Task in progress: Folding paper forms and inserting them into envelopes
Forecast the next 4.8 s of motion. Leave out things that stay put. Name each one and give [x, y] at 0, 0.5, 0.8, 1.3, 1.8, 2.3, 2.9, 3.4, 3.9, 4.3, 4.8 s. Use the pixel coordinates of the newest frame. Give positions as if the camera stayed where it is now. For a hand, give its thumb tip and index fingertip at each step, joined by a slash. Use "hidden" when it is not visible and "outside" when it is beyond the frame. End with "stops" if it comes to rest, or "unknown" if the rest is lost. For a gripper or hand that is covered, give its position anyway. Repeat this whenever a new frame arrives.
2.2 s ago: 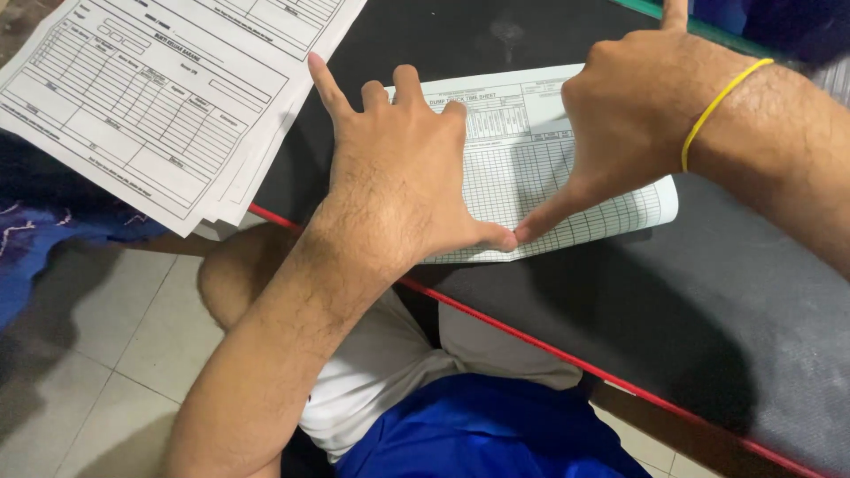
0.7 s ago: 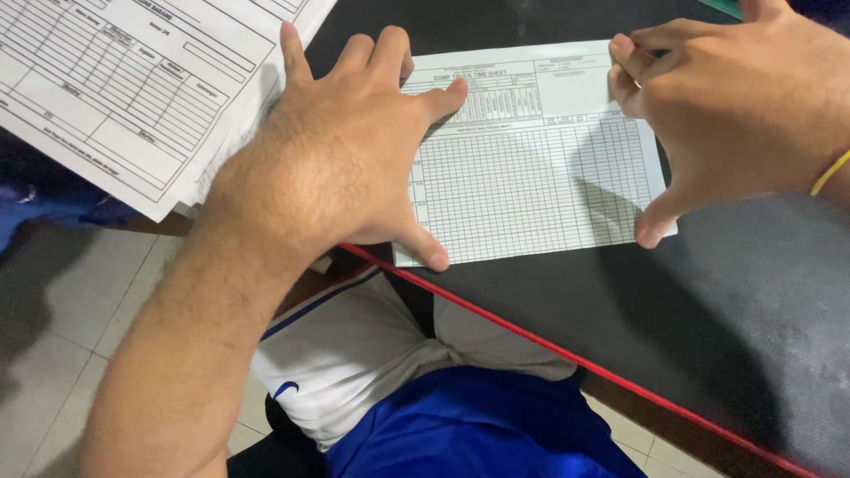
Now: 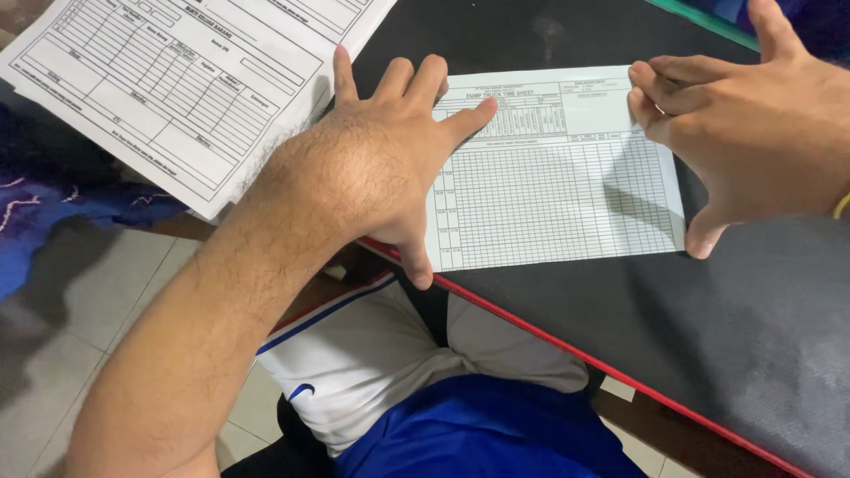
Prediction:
pale green paper time sheet form: [547, 167] [546, 168] [543, 170] [549, 171] [556, 176] [556, 154] [552, 151] [564, 133] [612, 124] [603, 133] [589, 134]
left hand: [422, 299]/[494, 99] [483, 278]/[483, 111] [480, 283]/[482, 107] [478, 280]/[483, 107] [485, 280]/[492, 104] [442, 285]/[485, 172] [463, 279]/[497, 170] [484, 203]/[497, 204] [509, 185]/[527, 187] [519, 124]/[490, 18] [498, 118]/[473, 26]
right hand: [702, 258]/[639, 93] [550, 229]/[701, 159] [473, 280]/[578, 185] [625, 270]/[707, 228] [718, 241]/[764, 254] [679, 263]/[713, 245] [715, 228]/[715, 228] [711, 209]/[711, 201] [750, 226]/[736, 222] [753, 201]/[748, 187] [719, 122]/[726, 74]

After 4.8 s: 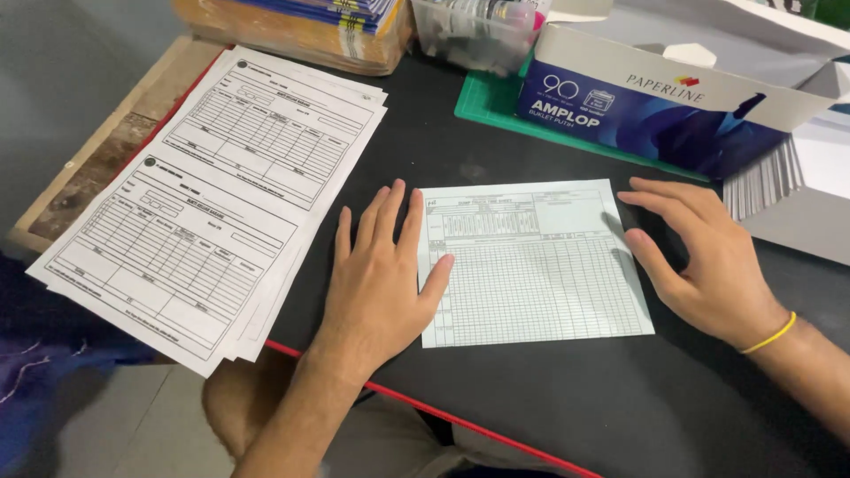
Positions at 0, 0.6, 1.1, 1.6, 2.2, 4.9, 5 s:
pale green paper time sheet form: [527, 260] [529, 258] [537, 248] [537, 249] [548, 253] [519, 243] [525, 250]
left hand: [450, 256]/[417, 190] [447, 264]/[446, 182] [492, 321]/[524, 272] [578, 342]/[583, 293] [581, 311]/[582, 317] [555, 341]/[558, 311] [545, 330]/[556, 314]
right hand: [633, 235]/[627, 198] [623, 241]/[646, 162] [651, 248]/[625, 246] [676, 300]/[625, 282] [646, 310]/[631, 270] unknown

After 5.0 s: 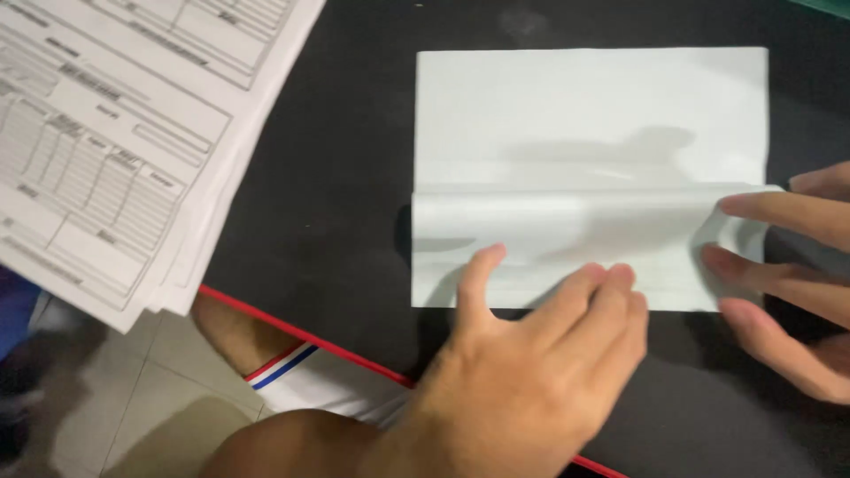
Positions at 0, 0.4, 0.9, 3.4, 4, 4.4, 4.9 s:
left hand: [609, 330]/[631, 303] [555, 294]/[626, 285] [505, 289]/[595, 280] [418, 295]/[476, 289] [469, 281]/[494, 253] [451, 273]/[512, 247] [431, 255]/[499, 214]
right hand: [715, 300]/[710, 260] [693, 292]/[729, 281] [698, 298]/[733, 286] [734, 272]/[640, 181] [730, 264]/[546, 184] [729, 274]/[551, 180] [721, 260]/[561, 182]

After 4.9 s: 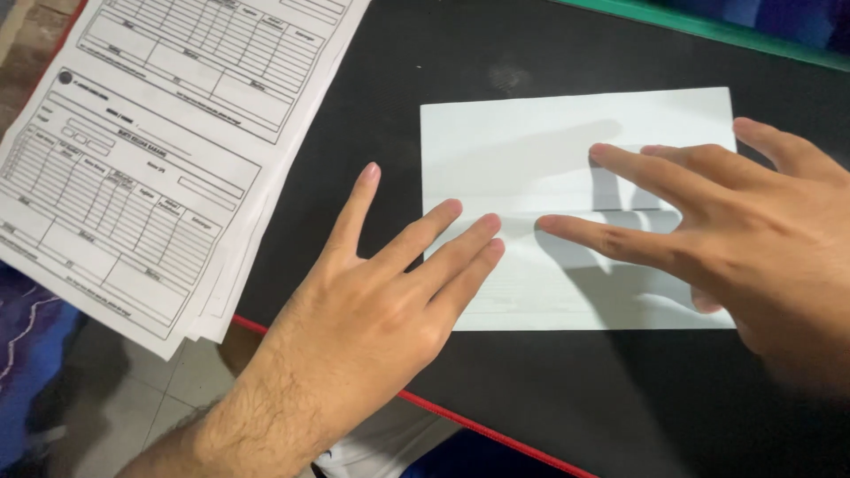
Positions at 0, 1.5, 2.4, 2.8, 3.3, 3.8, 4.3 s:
left hand: [433, 283]/[493, 243] [398, 264]/[457, 237] [446, 335]/[467, 234] [452, 320]/[489, 228] [463, 323]/[504, 234] [461, 323]/[521, 257] [453, 322]/[498, 256]
right hand: [712, 277]/[550, 210] [693, 313]/[574, 214] [705, 306]/[570, 207] [705, 313]/[569, 215] [713, 308]/[591, 212] [725, 287]/[579, 218] [718, 310]/[567, 220]

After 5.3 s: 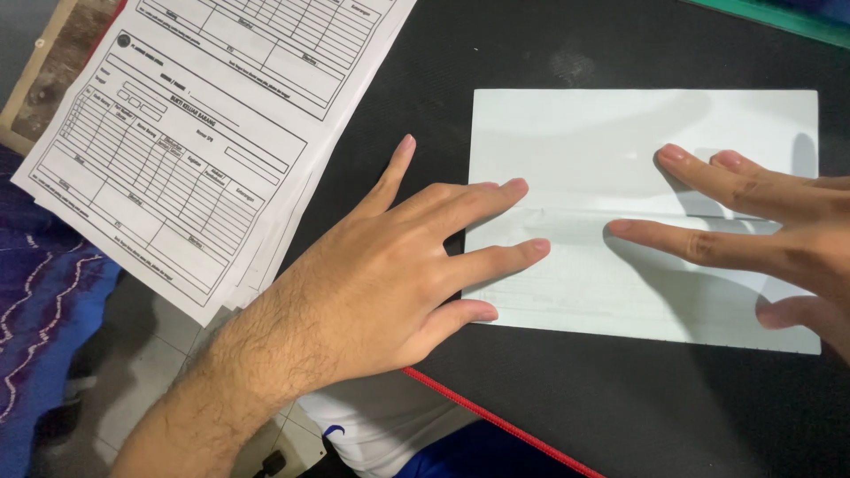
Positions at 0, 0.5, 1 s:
right hand: [769, 341]/[623, 220] [763, 324]/[614, 223] [768, 318]/[627, 225]

